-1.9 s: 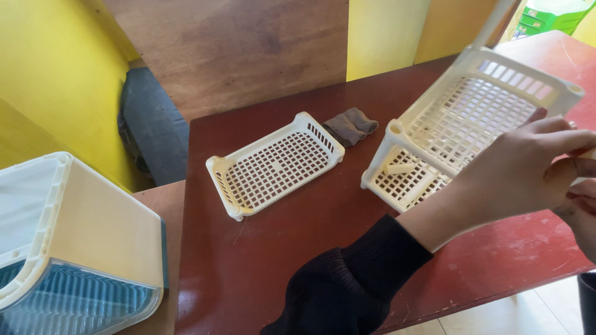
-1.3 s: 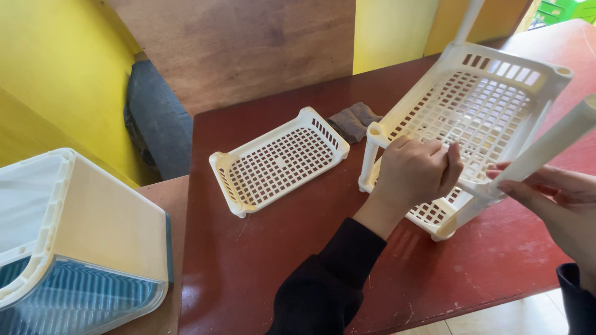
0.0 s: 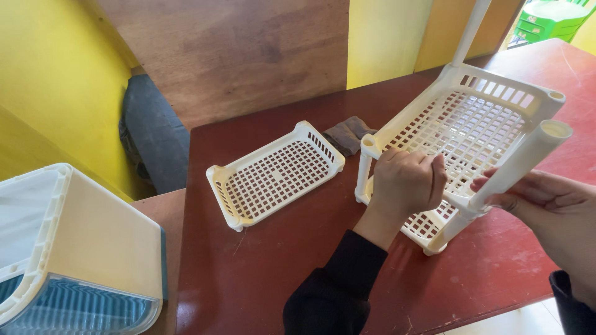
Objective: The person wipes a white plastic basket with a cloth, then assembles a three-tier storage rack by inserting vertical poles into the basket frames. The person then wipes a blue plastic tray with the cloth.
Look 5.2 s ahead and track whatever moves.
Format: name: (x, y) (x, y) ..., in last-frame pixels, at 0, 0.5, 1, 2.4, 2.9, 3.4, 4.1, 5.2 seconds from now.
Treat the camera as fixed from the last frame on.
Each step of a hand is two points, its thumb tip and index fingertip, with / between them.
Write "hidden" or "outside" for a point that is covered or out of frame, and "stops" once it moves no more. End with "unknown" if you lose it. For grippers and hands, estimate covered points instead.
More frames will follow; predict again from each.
white plastic pole: hidden hidden hidden (420, 199) (394, 187) (329, 100) (389, 89) (384, 94)
left hand: (443, 157)/(428, 177) (441, 157)/(427, 177) (440, 158)/(425, 176) (413, 209)/(407, 204) (373, 191)/(371, 183) (342, 134)/(342, 115) (382, 120)/(380, 106) (376, 126)/(381, 106)
right hand: (497, 196)/(492, 174) (493, 190)/(483, 165) (497, 191)/(486, 159) (442, 200)/(442, 182) (444, 194)/(446, 176) (445, 195)/(445, 180) (447, 193)/(449, 179) (449, 193)/(451, 178)

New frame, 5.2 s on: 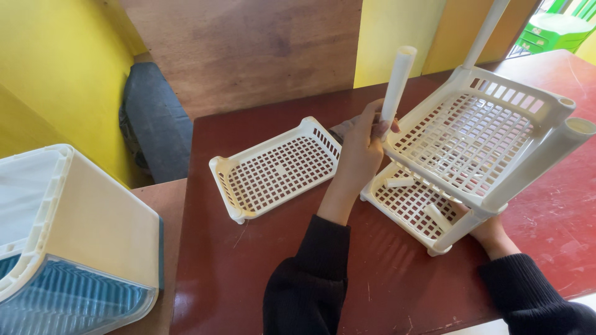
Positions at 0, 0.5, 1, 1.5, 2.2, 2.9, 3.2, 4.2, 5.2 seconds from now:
white plastic tiered rack: (463, 151) (466, 151) (462, 150) (457, 156) (457, 154) (447, 151) (446, 147) (437, 157) (434, 156)
white plastic pole: (395, 91) (396, 86) (387, 90) (385, 94) (379, 97) (379, 102) (360, 49) stops
white plastic pole: hidden hidden hidden hidden hidden hidden hidden outside (588, 120)
left hand: (385, 123)/(391, 103) (413, 104)/(399, 95) (404, 89)/(397, 115) (417, 86)/(405, 106) (397, 90)/(396, 99) (440, 174)/(388, 137) (470, 213)/(441, 169) (362, 157)/(347, 128) (356, 158)/(339, 127)
right hand: (451, 196)/(454, 181) (449, 195)/(452, 181) (445, 200)/(450, 179) (445, 198)/(449, 180) (441, 199)/(447, 177) (436, 196)/(441, 177) (446, 196)/(450, 181) outside (573, 99)/(569, 119)

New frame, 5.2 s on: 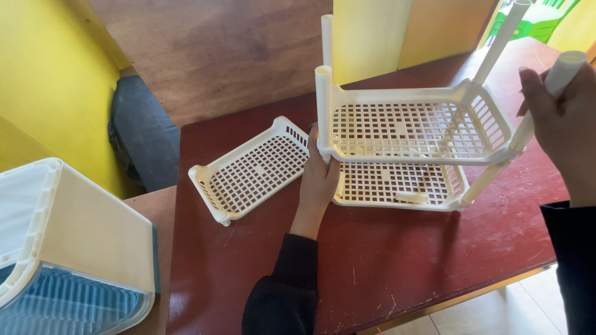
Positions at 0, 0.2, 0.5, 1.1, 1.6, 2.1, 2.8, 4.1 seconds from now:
white plastic pole: (545, 100) (544, 101) (550, 113) (545, 130) (547, 120) (555, 111) (563, 113) (549, 115)
right hand: (530, 82)/(529, 101) (531, 80)/(526, 106) (559, 74)/(539, 107) (559, 83)/(543, 112) (551, 103)/(530, 125) (539, 111)/(527, 132) (539, 135)/(550, 125) (533, 138)/(536, 133)

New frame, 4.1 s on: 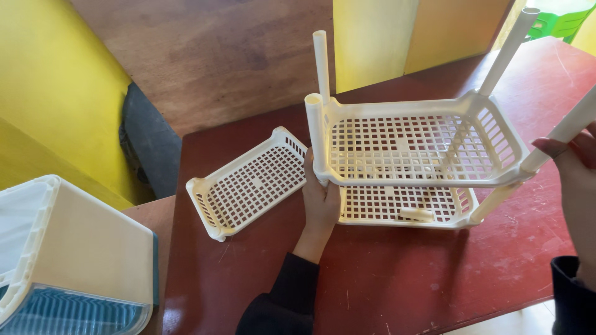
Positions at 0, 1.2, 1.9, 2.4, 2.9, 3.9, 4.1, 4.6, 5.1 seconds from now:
white plastic tiered rack: (410, 158) (413, 157) (410, 157) (408, 159) (414, 161) (409, 175) (399, 197) (358, 282) outside
white plastic basket: (257, 182) (257, 182) (257, 182) (257, 182) (255, 183) (223, 206) stops
white plastic pole: (565, 130) (571, 127) (549, 138) hidden hidden hidden hidden hidden hidden
left hand: (334, 172)/(316, 145) (338, 173)/(318, 147) (338, 175)/(319, 146) (329, 197)/(310, 153) (266, 212)/(271, 199) (331, 246)/(305, 211) (335, 268)/(304, 220) outside/(263, 298) outside
right hand: (547, 155)/(550, 150) (540, 149)/(564, 133) (546, 141)/(548, 135) (436, 180)/(460, 146) (402, 189)/(414, 181) (432, 193)/(415, 197) (425, 219)/(410, 222) (388, 330)/outside outside

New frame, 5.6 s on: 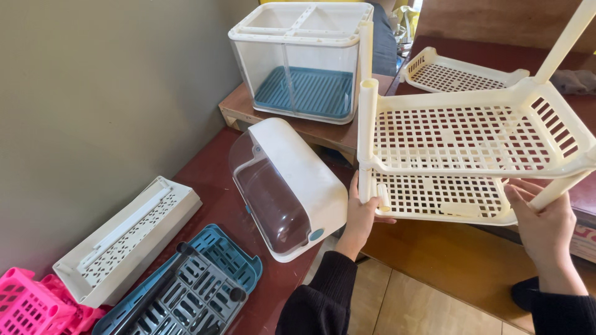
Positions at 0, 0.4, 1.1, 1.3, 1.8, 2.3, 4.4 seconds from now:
white plastic tiered rack: (456, 154) (470, 146) (446, 117) (446, 115) (441, 114) (439, 114) (475, 92)
white plastic basket: (461, 75) (461, 75) (461, 75) (461, 75) (453, 61) (548, 77) (541, 3)
white plastic pole: (367, 121) (367, 121) (367, 121) (367, 121) (367, 121) (367, 121) (384, 58)
left hand: (378, 197)/(360, 170) (390, 181)/(371, 157) (373, 144)/(368, 137) (373, 142)/(367, 134) (368, 141)/(363, 134) (368, 140)/(361, 129) (399, 4)/outside
right hand: (510, 185)/(529, 182) (525, 180)/(526, 179) (528, 146)/(527, 132) (502, 139)/(500, 131) (507, 130)/(507, 124) (566, 129)/(561, 126) outside

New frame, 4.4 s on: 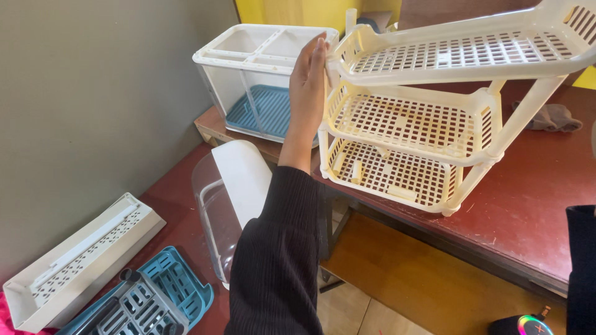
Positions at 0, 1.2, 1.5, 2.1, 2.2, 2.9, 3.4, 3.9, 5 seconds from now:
white plastic tiered rack: (405, 135) (405, 125) (406, 124) (411, 131) (411, 131) (412, 125) (411, 121) (417, 121) (419, 114)
white plastic basket: (456, 54) (465, 42) (458, 37) (449, 43) (448, 44) (449, 39) (450, 41) (452, 40) (463, 27)
white plastic pole: (326, 93) (334, 74) (336, 77) (337, 74) (337, 74) (336, 79) (337, 73) (342, 73) (362, 31)
white plastic pole: (529, 107) (529, 107) (528, 117) (532, 122) (531, 122) (526, 116) (531, 97) (535, 94) (540, 85)
left hand: (321, 46)/(317, 29) (357, 57)/(336, 15) (336, 37)/(335, 9) (335, 39)/(338, 13) (335, 37)/(341, 15) (348, 38)/(341, 16) (349, 37)/(342, 15) (349, 30)/(348, 16) (426, 151)/(416, 114)
right hand: (579, 51)/(572, 41) (557, 74)/(563, 65) (546, 72)/(554, 62) (542, 75)/(551, 61) (542, 78)/(551, 64) (529, 106)/(528, 102) (538, 92)/(593, 52) (517, 87)/(584, 50) (498, 122)/(502, 115)

